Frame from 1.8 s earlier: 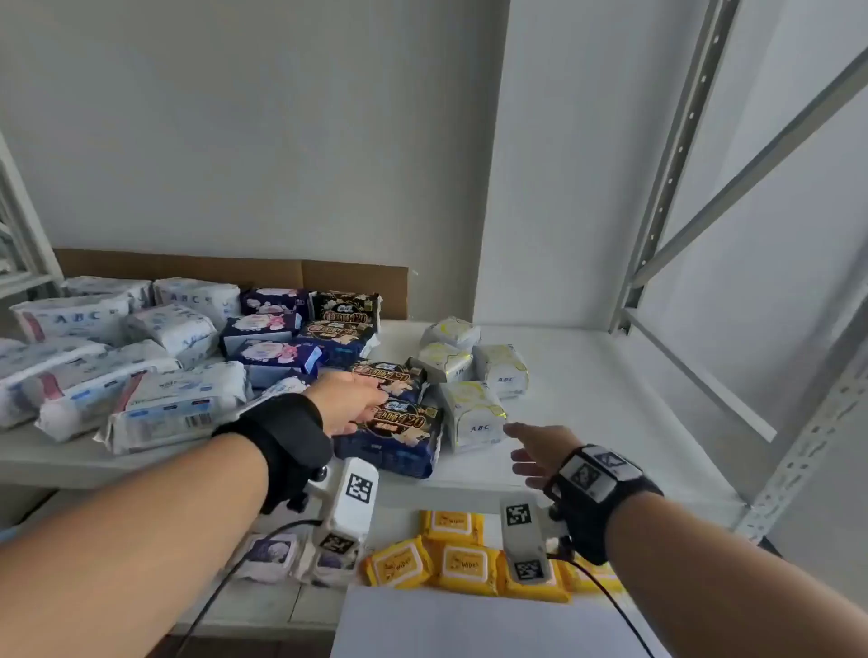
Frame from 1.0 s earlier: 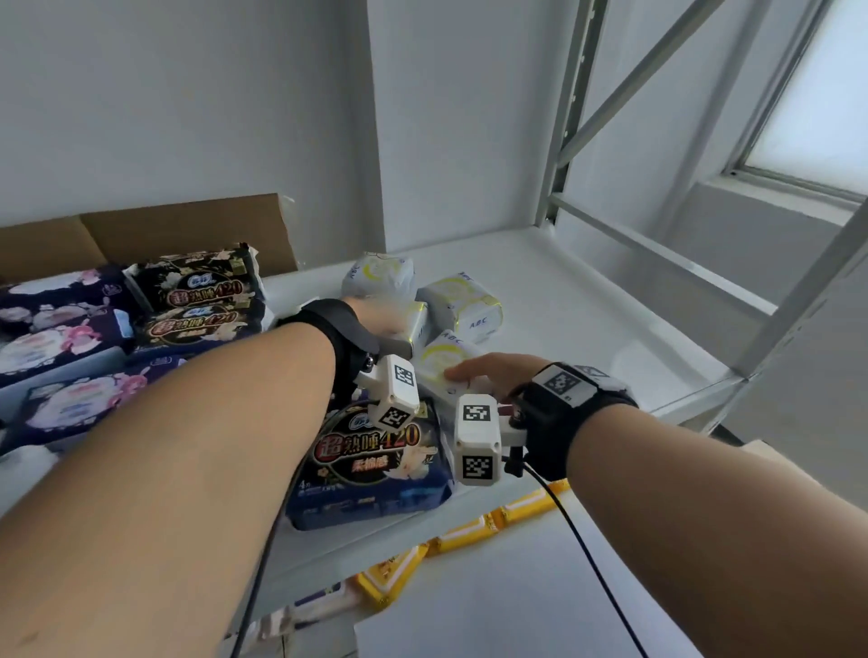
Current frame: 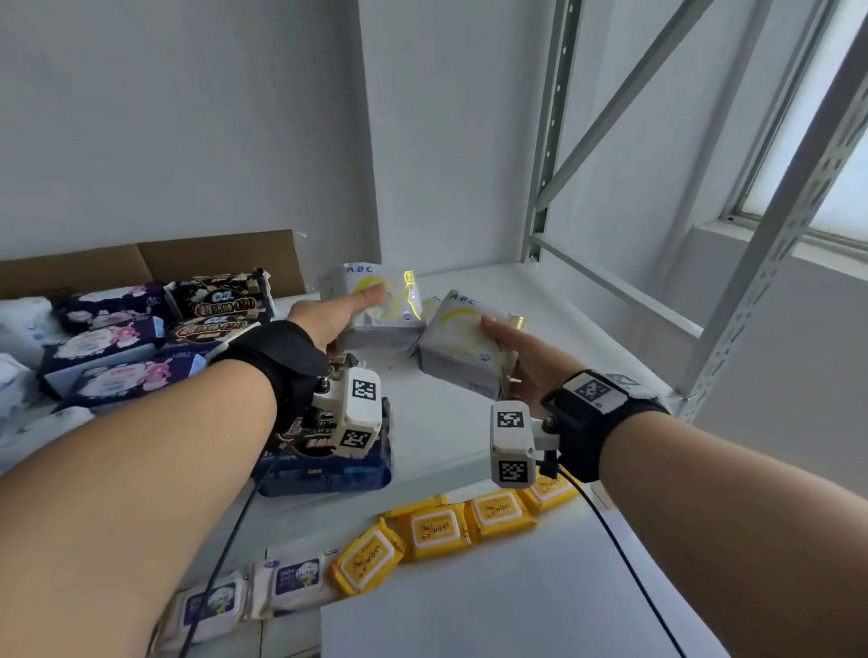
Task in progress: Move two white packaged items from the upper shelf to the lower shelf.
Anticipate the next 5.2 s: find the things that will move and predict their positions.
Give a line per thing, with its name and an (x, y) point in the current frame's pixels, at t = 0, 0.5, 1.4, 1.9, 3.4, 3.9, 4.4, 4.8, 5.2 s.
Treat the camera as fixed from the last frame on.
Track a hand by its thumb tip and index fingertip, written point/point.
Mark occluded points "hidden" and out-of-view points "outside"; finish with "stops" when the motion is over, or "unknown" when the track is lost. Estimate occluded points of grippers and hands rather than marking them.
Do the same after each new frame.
small white and yellow ABC pack: (380, 301) (517, 370) (763, 465) (746, 483) hidden hidden hidden hidden hidden
small white and yellow ABC pack: (467, 345) (617, 384) (857, 503) (775, 530) hidden hidden hidden hidden hidden
small white and yellow ABC pack: (433, 327) (433, 327) (433, 327) (433, 327) (433, 327) (433, 327) (425, 312) (419, 313) (422, 321)
left hand: (391, 283)/(358, 307) (527, 356)/(480, 370) (784, 480)/(734, 465) (752, 505)/(722, 479) unknown
right hand: (476, 323)/(474, 348) (661, 391)/(637, 385) outside (814, 541)/(784, 507) (562, 375)/(560, 369) (445, 316)/(464, 353) (416, 305)/(412, 325) (407, 316)/(413, 328) (411, 317)/(429, 336)

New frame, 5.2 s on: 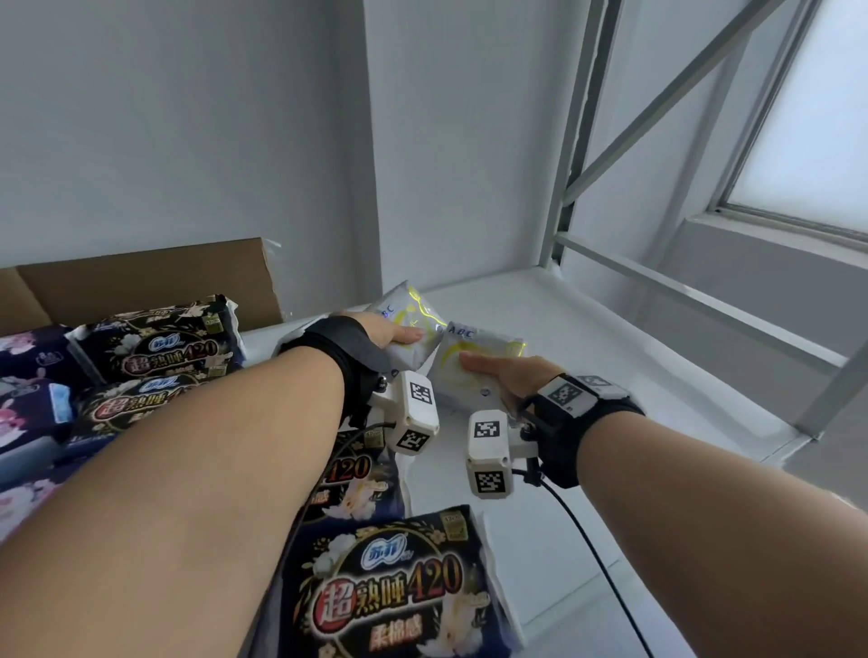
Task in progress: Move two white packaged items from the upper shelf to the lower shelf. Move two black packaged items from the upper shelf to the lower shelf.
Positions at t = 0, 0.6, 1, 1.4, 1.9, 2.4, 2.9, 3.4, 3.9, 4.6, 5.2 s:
small white and yellow ABC pack: (407, 323) (657, 362) hidden outside outside outside outside outside hidden hidden hidden
small white and yellow ABC pack: (476, 364) (755, 450) outside outside outside outside outside outside stops
left hand: (430, 335)/(400, 345) (614, 351)/(513, 326) outside/(865, 517) outside outside outside outside outside outside (259, 650)/(197, 641) (320, 486)/(293, 476)
right hand: (458, 358)/(484, 383) (757, 428)/(727, 421) outside outside outside outside outside outside outside/(776, 607) (518, 645)/(543, 602) (394, 596)/(439, 591)

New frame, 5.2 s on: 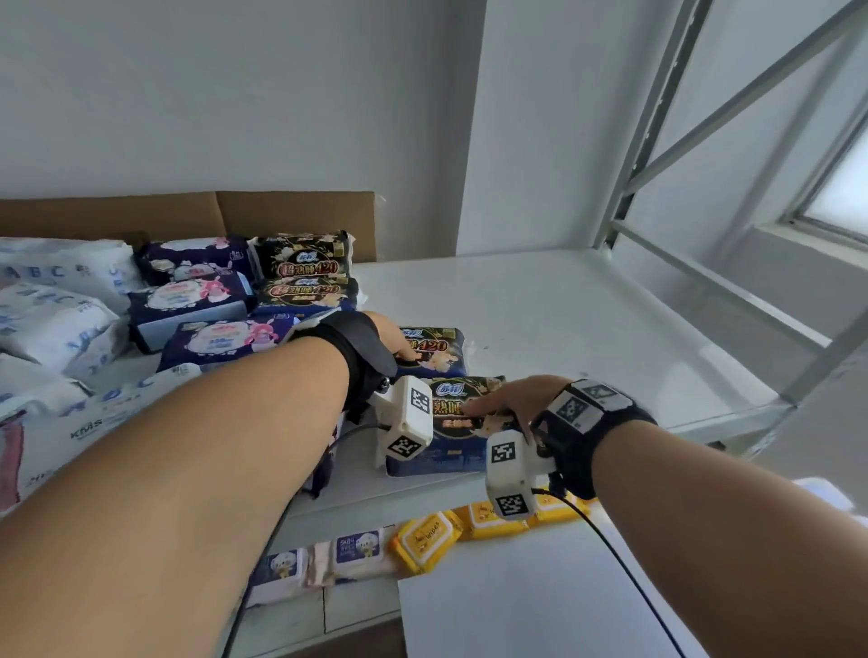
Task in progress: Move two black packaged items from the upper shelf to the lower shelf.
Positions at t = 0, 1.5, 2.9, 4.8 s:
black 420 pad pack: (429, 349) outside (770, 503) hidden
black 420 pad pack: (452, 423) outside (801, 549) hidden
left hand: (414, 354)/(393, 351) (845, 559)/(758, 499) (739, 523)/(707, 495) (204, 325)/(162, 324)
right hand: (458, 413)/(484, 421) outside (823, 540)/(808, 527) (404, 323)/(441, 308)

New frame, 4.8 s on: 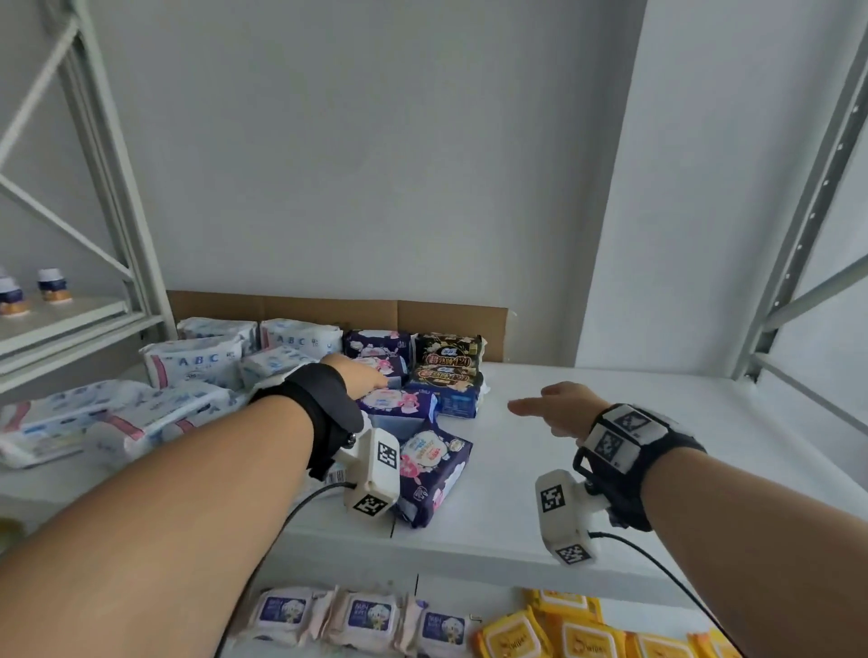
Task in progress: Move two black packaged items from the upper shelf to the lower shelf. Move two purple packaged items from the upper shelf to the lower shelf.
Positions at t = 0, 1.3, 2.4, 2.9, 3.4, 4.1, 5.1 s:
black 420 pad pack: (449, 351) (449, 338) (616, 465) outside outside outside outside
black 420 pad pack: (445, 385) (448, 376) outside outside outside outside outside
left hand: (382, 382)/(359, 378) (438, 352)/(426, 344) (622, 470)/(579, 467) outside outside outside outside
right hand: (506, 403)/(539, 400) (444, 377)/(456, 389) outside outside outside outside outside

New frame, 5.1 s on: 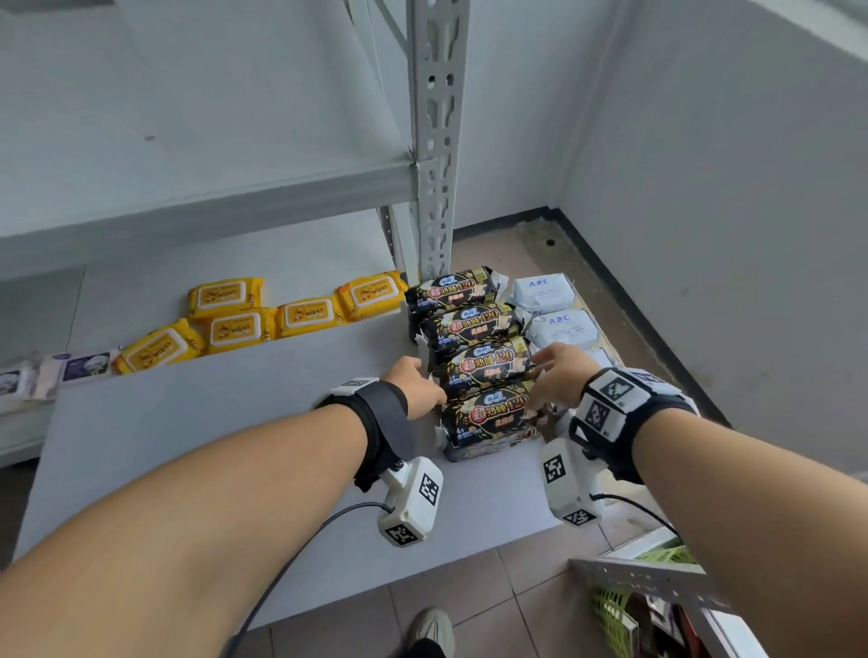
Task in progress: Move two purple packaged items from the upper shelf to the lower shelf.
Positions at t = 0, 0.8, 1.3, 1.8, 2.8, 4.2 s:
left hand: (445, 392)/(415, 358) outside outside outside outside outside
right hand: (526, 407)/(527, 364) outside outside outside outside outside

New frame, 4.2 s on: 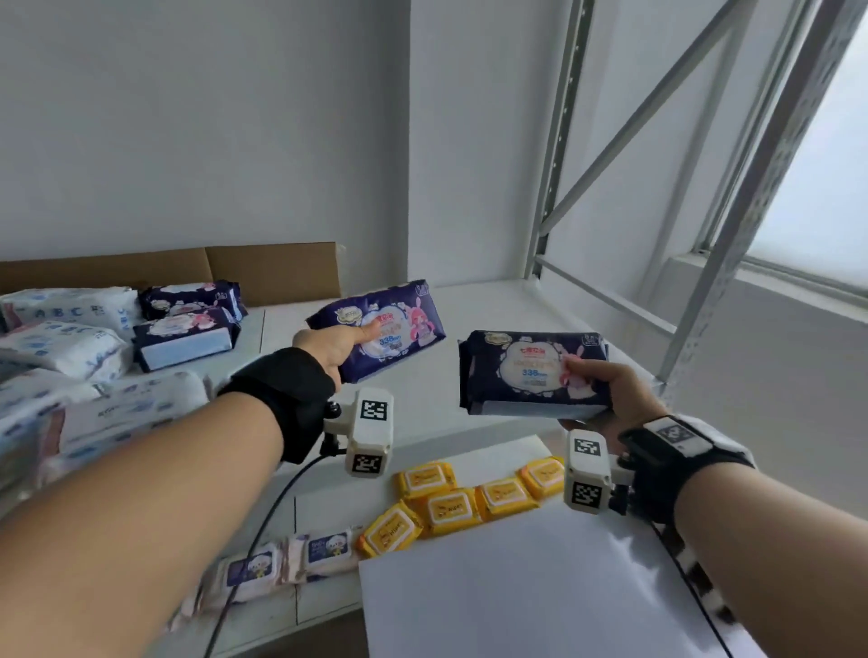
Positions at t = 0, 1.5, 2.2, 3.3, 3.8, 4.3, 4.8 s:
purple cartoon pad pack: (381, 330) (575, 493) (585, 504) hidden hidden hidden hidden
purple cartoon pad pack: (533, 372) (633, 531) (625, 534) hidden hidden hidden hidden
left hand: (388, 329)/(370, 331) (586, 513)/(549, 487) (592, 524)/(563, 499) (351, 402)/(343, 397) outside (47, 305)/(29, 310) (157, 293)/(137, 270)
right hand: (560, 364)/(549, 365) (670, 548)/(645, 511) (660, 532)/(633, 508) (406, 377)/(411, 389) (179, 338)/(224, 352) (179, 305)/(225, 312) (187, 322)/(228, 327)

